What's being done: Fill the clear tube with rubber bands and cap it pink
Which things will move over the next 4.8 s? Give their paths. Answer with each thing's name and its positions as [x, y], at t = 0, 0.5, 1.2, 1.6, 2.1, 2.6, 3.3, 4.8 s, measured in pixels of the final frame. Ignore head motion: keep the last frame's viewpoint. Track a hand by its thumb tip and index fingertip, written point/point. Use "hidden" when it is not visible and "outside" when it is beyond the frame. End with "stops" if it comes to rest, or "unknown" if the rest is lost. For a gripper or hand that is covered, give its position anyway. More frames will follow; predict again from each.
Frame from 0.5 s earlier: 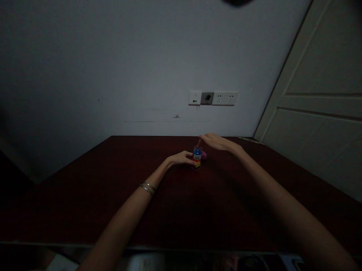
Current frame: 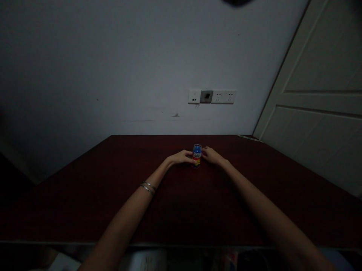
pink cap with loop: [204, 154] [197, 141] [197, 144] [196, 146] [194, 146] [195, 146] stops
right hand: [201, 155]/[199, 153] [199, 144]/[193, 139] [192, 147]/[197, 144] [194, 145]/[189, 139] [190, 147]/[188, 138] [191, 150]/[193, 138] [193, 152]/[195, 135] [195, 151]/[196, 136]

